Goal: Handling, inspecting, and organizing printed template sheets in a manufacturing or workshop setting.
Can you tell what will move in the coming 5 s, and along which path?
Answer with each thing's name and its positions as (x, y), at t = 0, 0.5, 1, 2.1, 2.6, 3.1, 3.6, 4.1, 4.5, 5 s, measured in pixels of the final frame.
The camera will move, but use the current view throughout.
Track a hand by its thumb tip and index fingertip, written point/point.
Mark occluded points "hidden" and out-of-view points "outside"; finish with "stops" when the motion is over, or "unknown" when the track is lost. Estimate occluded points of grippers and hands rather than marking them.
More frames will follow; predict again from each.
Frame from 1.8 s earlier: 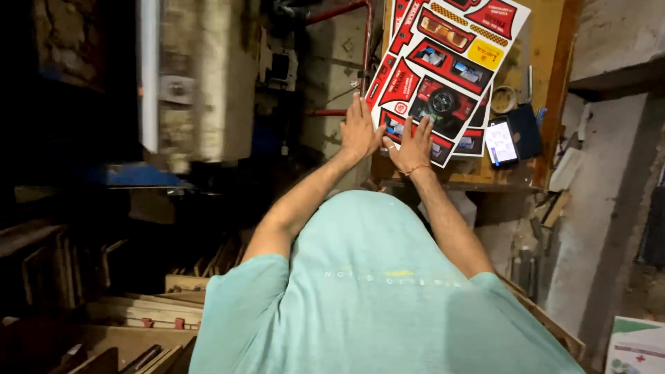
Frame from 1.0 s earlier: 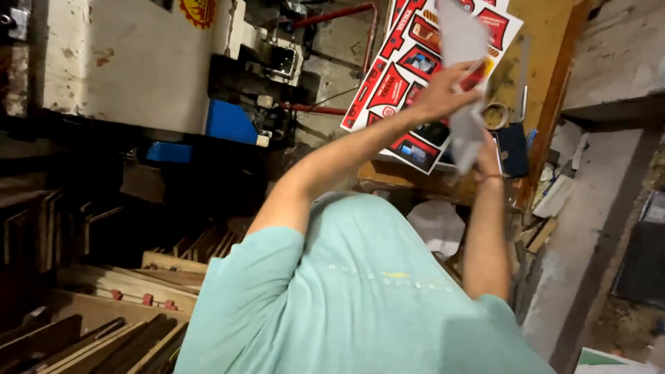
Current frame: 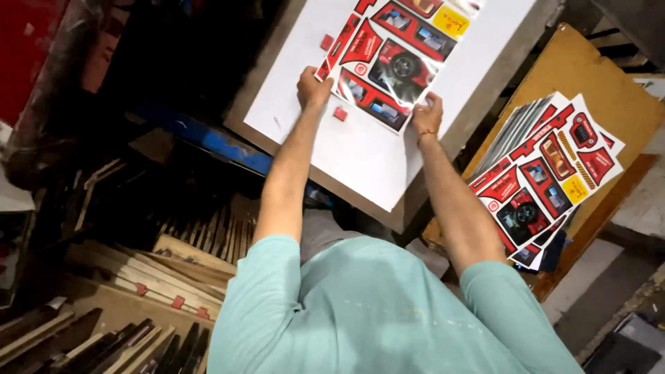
red toy-car sticker sheet: (400, 44) (378, 38) (378, 38) (378, 38) hidden hidden hidden hidden hidden hidden
red toy-car sticker sheet: (540, 179) (540, 179) (550, 191) (450, 107) (388, 54) (325, 35) (325, 35) (325, 35) (325, 35) hidden
red toy-car sticker sheet: hidden hidden hidden (541, 194) (541, 194) (541, 194) (551, 199) (548, 178) (446, 107) (390, 52)
left hand: (330, 83)/(320, 77) (338, 110)/(331, 96) (459, 203)/(454, 194) (360, 141)/(359, 129) (320, 86)/(310, 86) (337, 139)/(331, 130) (486, 257)/(491, 245) (526, 247)/(523, 232) (384, 158)/(381, 144) (323, 90)/(313, 86)
right hand: (419, 106)/(428, 95) (458, 178)/(460, 177) (504, 251)/(536, 245) (449, 185)/(457, 159) (407, 120)/(411, 108) (486, 226)/(499, 233) (500, 237)/(505, 240) (531, 252)/(535, 240) (464, 201)/(464, 176) (397, 127)/(404, 113)

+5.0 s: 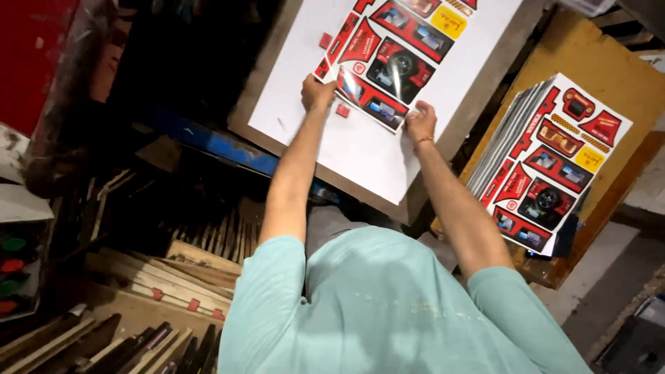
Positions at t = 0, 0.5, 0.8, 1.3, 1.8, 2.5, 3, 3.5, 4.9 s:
red toy-car sticker sheet: (400, 42) (358, 22) hidden hidden hidden hidden hidden hidden hidden
red toy-car sticker sheet: (554, 166) (554, 166) (554, 166) (560, 185) (569, 183) (600, 220) (597, 207) (591, 194) (404, 36)
left hand: (336, 83)/(327, 80) (313, 98)/(298, 91) (422, 178)/(418, 168) (482, 235)/(481, 227) (481, 225)/(485, 207) (507, 231)/(511, 223) (504, 227)/(503, 216) (489, 215)/(480, 207) (336, 83)/(327, 79)
right hand: (411, 115)/(417, 102) (486, 161)/(491, 162) (483, 232)/(500, 239) (500, 229)/(501, 231) (502, 228)/(515, 215) (610, 245)/(623, 253) (555, 241)/(558, 240) (551, 237)/(544, 222) (427, 101)/(436, 88)

